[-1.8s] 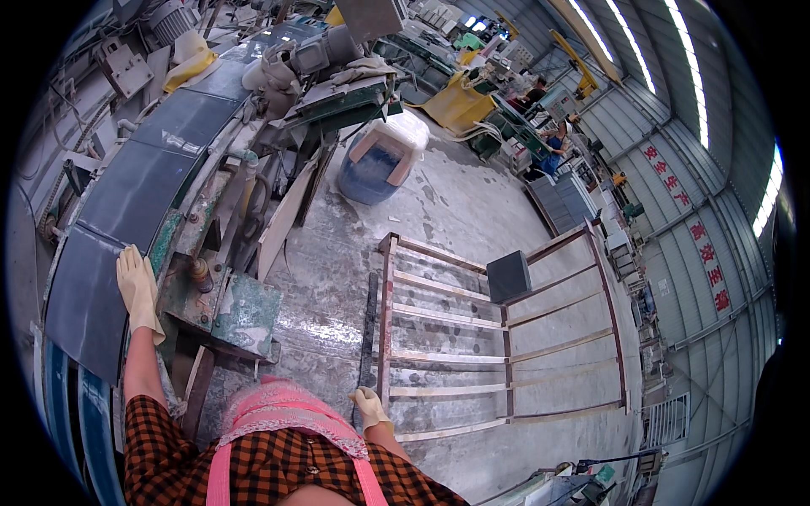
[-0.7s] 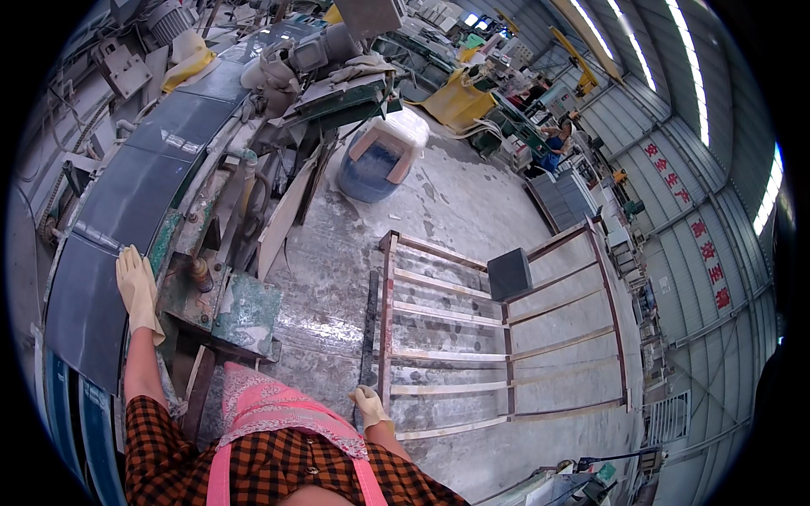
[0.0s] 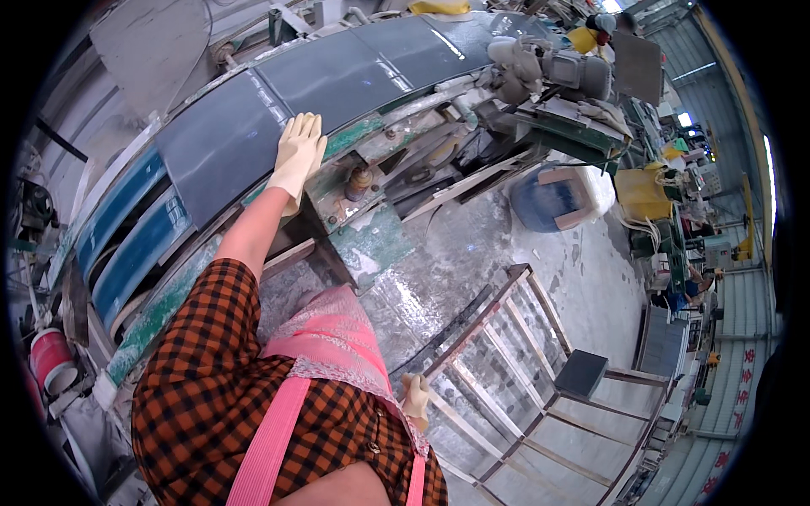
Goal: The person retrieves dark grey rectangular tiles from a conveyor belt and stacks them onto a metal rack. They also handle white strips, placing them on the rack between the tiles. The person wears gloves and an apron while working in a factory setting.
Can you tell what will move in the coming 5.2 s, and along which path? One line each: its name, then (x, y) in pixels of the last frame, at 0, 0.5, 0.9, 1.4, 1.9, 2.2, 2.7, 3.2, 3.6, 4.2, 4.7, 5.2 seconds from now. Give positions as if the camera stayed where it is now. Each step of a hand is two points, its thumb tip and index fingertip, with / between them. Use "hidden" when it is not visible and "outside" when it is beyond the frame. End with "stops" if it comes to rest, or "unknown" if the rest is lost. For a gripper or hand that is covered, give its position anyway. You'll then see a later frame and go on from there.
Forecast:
dark grey rectangular tile: (223, 145) (223, 145) (223, 145) (223, 145) (223, 145) (223, 145) (219, 162) (160, 202) (156, 218) (338, 256) (461, 427) (407, 481)
left hand: (321, 137)/(316, 116) (201, 208)/(194, 183) (214, 218)/(198, 205) (247, 238)/(236, 222) (226, 247)/(226, 239) (185, 206)/(172, 194) (173, 178)/(172, 193) (116, 216)/(129, 219) (109, 246)/(128, 238) (240, 247)/(275, 245) (406, 305)/(394, 296) (461, 264)/(450, 260)
right hand: (418, 374)/(411, 372) (406, 318)/(405, 313) (409, 315)/(403, 317) (380, 278)/(380, 278) (319, 258)/(331, 246) (338, 282)/(349, 273) (358, 311)/(356, 310) (253, 235)/(241, 241) (183, 242)/(184, 226) (337, 315)/(345, 275) (445, 426)/(452, 422) (395, 483)/(391, 484)

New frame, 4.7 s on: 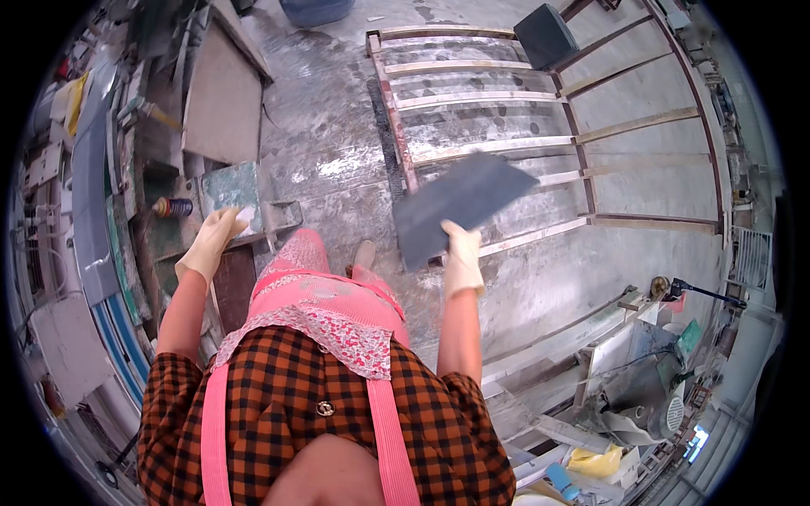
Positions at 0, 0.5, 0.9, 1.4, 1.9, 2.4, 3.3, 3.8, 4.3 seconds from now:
dark grey rectangular tile: (458, 205) (490, 303) (515, 244) (541, 86) (527, 39) (532, 38) (539, 42) stops
left hand: (232, 210)/(239, 211) (280, 114)/(271, 124) (336, 64)/(327, 72) (321, 92)/(316, 103) (344, 88)/(339, 95) (355, 64)/(345, 78) (399, 42)/(390, 51) (300, 65)/(299, 76) (305, 84)/(300, 95)
right hand: (442, 221)/(452, 207) (487, 314)/(490, 316) (518, 264)/(519, 268) (548, 102)/(550, 107) (534, 51)/(536, 52) (548, 47)/(554, 44) (515, 167)/(515, 174) (488, 204)/(493, 210) (476, 202)/(467, 211)

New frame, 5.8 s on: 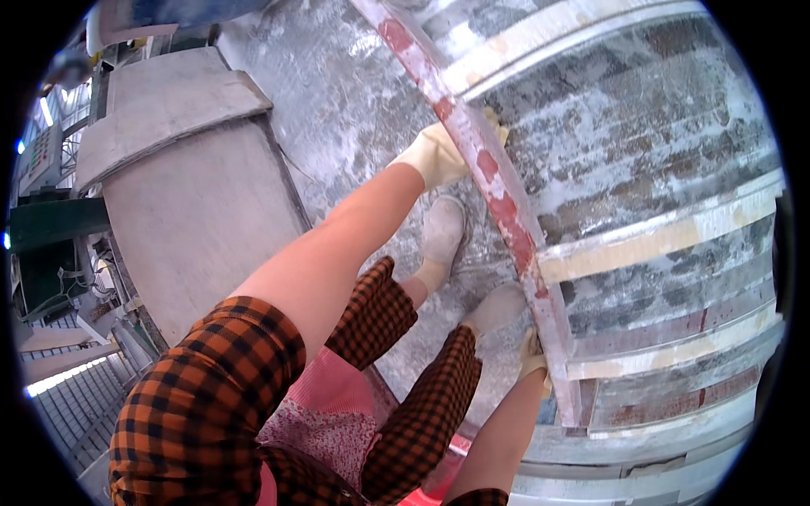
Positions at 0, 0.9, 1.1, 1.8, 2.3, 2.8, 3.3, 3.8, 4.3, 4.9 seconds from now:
long grey ribbed strip: (496, 240) (466, 265) (493, 237) (517, 238) (515, 265) (492, 286) (474, 311) hidden (297, 196) (318, 220)
left hand: (480, 140)/(496, 125) (402, 150)/(428, 134) (427, 115)/(447, 101) (435, 108)/(466, 86) (435, 102)/(477, 85) (407, 118)/(412, 118) (384, 167)/(414, 154) (374, 411)/(429, 383) (247, 151)/(322, 149) (211, 84)/(237, 77)
right hand: (558, 343)/(548, 334) (528, 423)/(517, 400) (560, 406)/(548, 381) (567, 365)/(559, 351) (564, 362)/(548, 347) (532, 400)/(555, 380) (530, 418)/(541, 405) unknown

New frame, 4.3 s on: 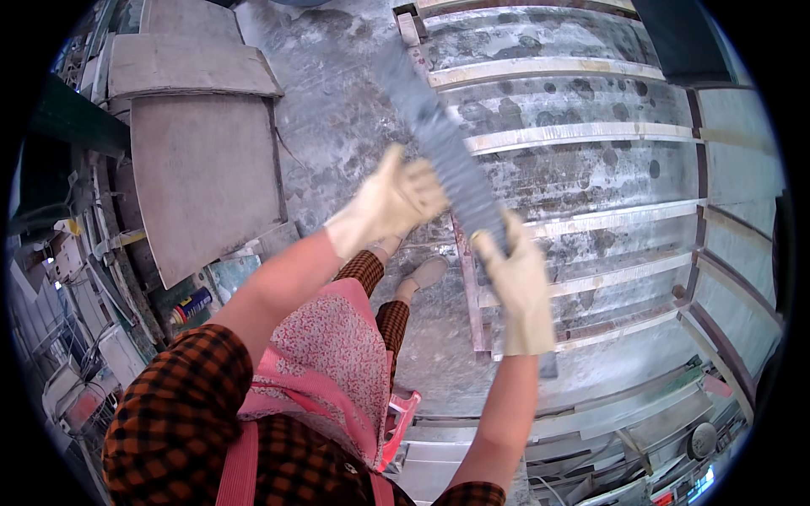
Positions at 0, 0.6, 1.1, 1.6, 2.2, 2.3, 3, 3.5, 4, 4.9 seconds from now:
long grey ribbed strip: (463, 183) (406, 193) (416, 157) (436, 112) (439, 125) (436, 126) (425, 137) (417, 148) stops
left hand: (410, 150)/(445, 166) (368, 87)/(382, 94) (382, 57)/(382, 57) (409, 16)/(404, 24) (399, 63)/(396, 51) (397, 68)/(393, 54) (385, 48)/(391, 33) (382, 55)/(382, 54) (383, 53)/(379, 51) (395, 42)/(389, 30)
right hand: (485, 243)/(499, 217) (432, 282)/(444, 271) (449, 264)/(459, 266) (446, 184)/(452, 196) (457, 182)/(457, 190) (453, 185)/(453, 194) (433, 193)/(441, 208) (421, 196)/(429, 209) (432, 201)/(449, 210) (431, 199)/(445, 203)

